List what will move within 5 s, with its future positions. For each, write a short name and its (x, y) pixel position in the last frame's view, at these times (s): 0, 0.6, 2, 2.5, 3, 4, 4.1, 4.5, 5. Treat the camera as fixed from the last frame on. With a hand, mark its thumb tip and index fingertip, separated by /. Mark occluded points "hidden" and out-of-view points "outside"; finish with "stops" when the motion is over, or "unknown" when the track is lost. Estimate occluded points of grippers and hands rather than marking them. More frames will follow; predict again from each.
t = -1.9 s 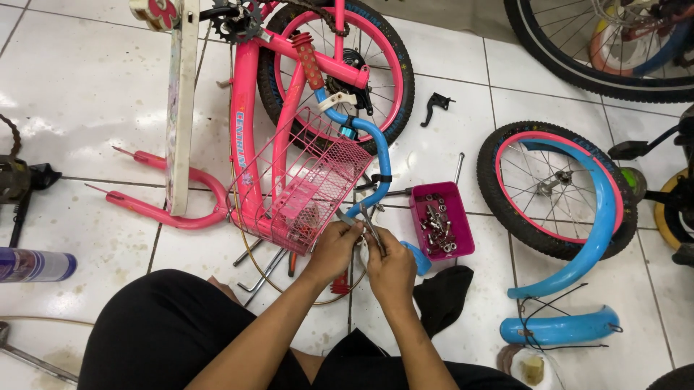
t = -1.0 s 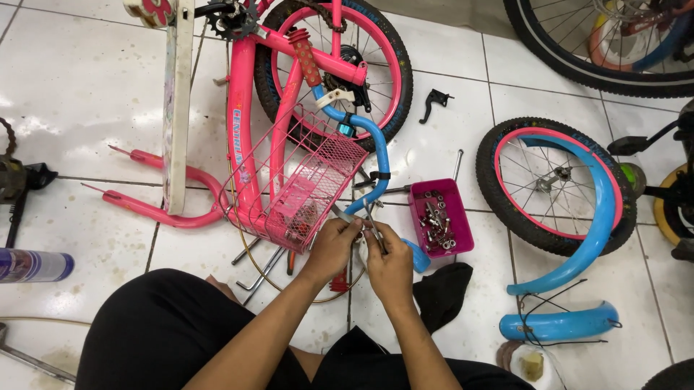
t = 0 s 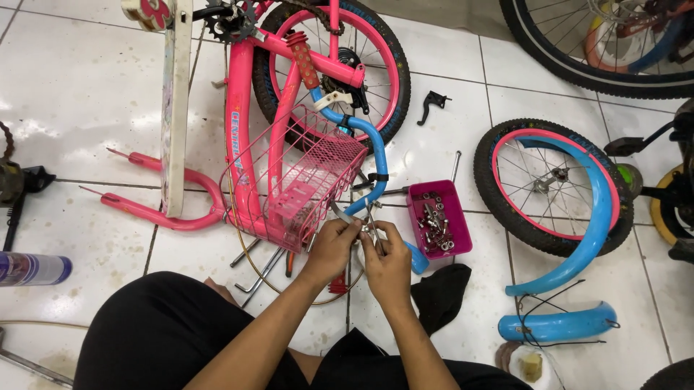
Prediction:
left hand: (359, 221)/(360, 245) (362, 219)/(374, 227) (361, 221)/(367, 239) (364, 217)/(370, 236) (362, 221)/(369, 235) (363, 219)/(371, 232) (358, 225)/(365, 238) (357, 224)/(367, 229) (360, 221)/(368, 236)

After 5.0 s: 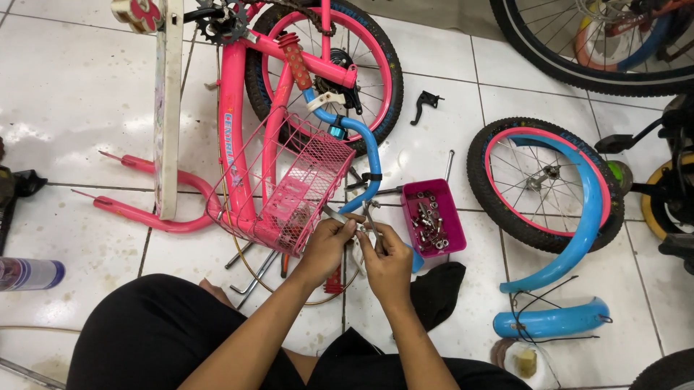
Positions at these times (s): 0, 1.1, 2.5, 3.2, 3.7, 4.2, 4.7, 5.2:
silver open-end wrench: (369, 225) (370, 226) (365, 225) (435, 206) (369, 210) stops
pink wire basket with metal bracket: (287, 190) (289, 189) (293, 189) (281, 185) (272, 181) stops
left hand: (355, 222)/(363, 237) (356, 222)/(366, 226) (356, 224)/(358, 241) (351, 218)/(358, 229) (347, 215)/(357, 217) (348, 216)/(358, 217) (347, 215)/(357, 216) (346, 217)/(353, 226)
right hand: (361, 235)/(363, 227) (366, 236)/(363, 229) (363, 233)/(358, 225) (428, 223)/(423, 222) (385, 246)/(387, 243) (381, 254)/(384, 247) (386, 244)/(391, 236) (367, 236)/(377, 211)

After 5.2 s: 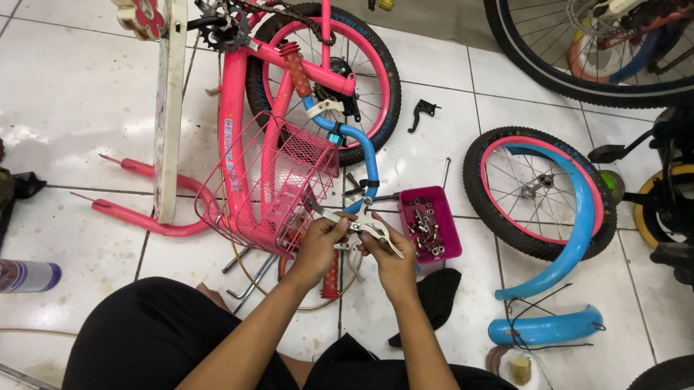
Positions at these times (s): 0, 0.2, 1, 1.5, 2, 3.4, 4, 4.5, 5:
silver open-end wrench: (367, 212) (369, 218) (372, 216) (378, 217) (398, 214) (401, 246) (395, 240) stops
white brake caliper: (365, 225) (369, 231) (372, 231) (377, 230) (390, 225) (376, 248) (380, 263) stops
pink wire basket with metal bracket: (271, 186) (278, 188) (289, 189) (282, 186) (280, 179) (286, 184) stops
left hand: (345, 219)/(351, 228) (350, 222)/(359, 227) (359, 225)/(370, 237) (356, 218)/(371, 218) (350, 201)/(362, 202) (373, 259)/(363, 236) (380, 274)/(372, 254) (377, 276)/(373, 253) (375, 272)/(377, 256)
right hand: (365, 238)/(375, 214) (359, 240)/(362, 230) (356, 241)/(357, 243) (363, 240)/(369, 239) (384, 234)/(389, 232) (444, 258)/(435, 267) (393, 282)/(397, 268) (391, 280)/(398, 266) (388, 276)/(397, 276)

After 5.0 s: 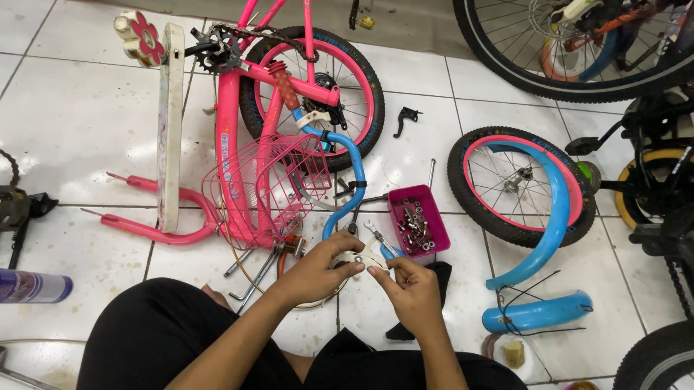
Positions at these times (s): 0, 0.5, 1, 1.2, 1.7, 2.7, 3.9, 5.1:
white brake caliper: (364, 258) (365, 255) (366, 257) (367, 260) (366, 265) (368, 260) (328, 240) (317, 230)
left hand: (359, 267)/(361, 253) (358, 261)/(362, 249) (356, 261)/(365, 250) (356, 263)/(368, 251) (357, 266)/(369, 258) (354, 265)/(381, 247) (335, 247)/(337, 234) (335, 243)/(337, 226)
right hand: (372, 271)/(381, 271) (371, 265)/(377, 266) (371, 268)/(381, 252) (375, 268)/(379, 252) (380, 267)/(376, 250) (374, 269)/(376, 259) (360, 286)/(360, 281) (298, 337)/(290, 341)

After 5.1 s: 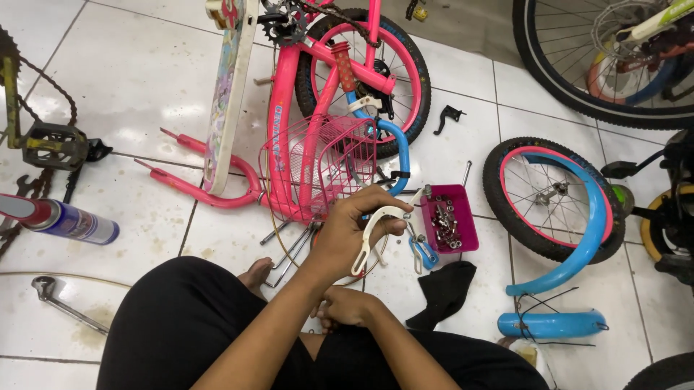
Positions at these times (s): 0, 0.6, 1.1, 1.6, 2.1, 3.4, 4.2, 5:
white brake caliper: (389, 213) (388, 213) (382, 215) (373, 206) (375, 209) (388, 223) stops
left hand: (406, 228)/(410, 212) (403, 229)/(405, 212) (395, 225)/(399, 209) (385, 213)/(388, 198) (389, 224)/(391, 210) (394, 242)/(397, 229) (390, 239)/(392, 229) (394, 236)/(395, 227)
right hand: (325, 314)/(317, 316) (319, 325)/(297, 322) (308, 328)/(296, 332) (326, 289)/(327, 302) (312, 298)/(303, 292) (379, 296)/(378, 285) (376, 275)/(375, 272) (378, 276)/(373, 271)

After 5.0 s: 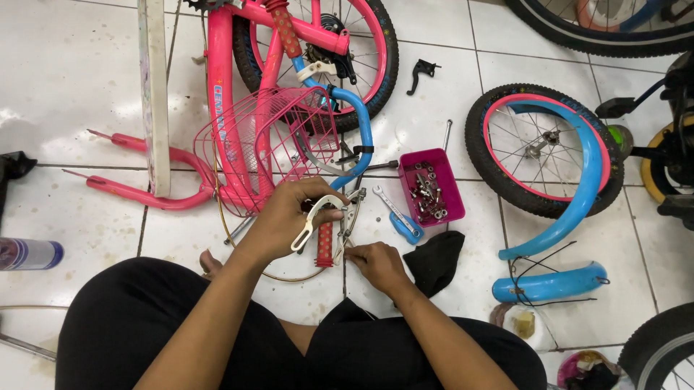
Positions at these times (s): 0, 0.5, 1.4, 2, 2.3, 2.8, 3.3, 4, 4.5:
white brake caliper: (335, 203) (339, 201) (337, 196) (342, 195) (353, 201) (352, 205) (353, 205) (350, 206) (351, 198)
small metal nut: hidden hidden hidden (402, 204) (376, 204) (361, 205) (367, 202) (360, 208) (361, 205)
left hand: (344, 217)/(346, 207) (345, 216)/(348, 205) (350, 212)/(350, 197) (352, 206)/(355, 190) (358, 214)/(360, 200) (358, 216)/(359, 205) stops
right hand: (351, 258)/(346, 253) (352, 258)/(347, 251) (345, 264)/(343, 272) (405, 205)/(402, 206) (379, 208)/(377, 207) (364, 215)/(364, 212) (373, 208)/(373, 203) (362, 215)/(362, 209) (369, 211)/(365, 204)

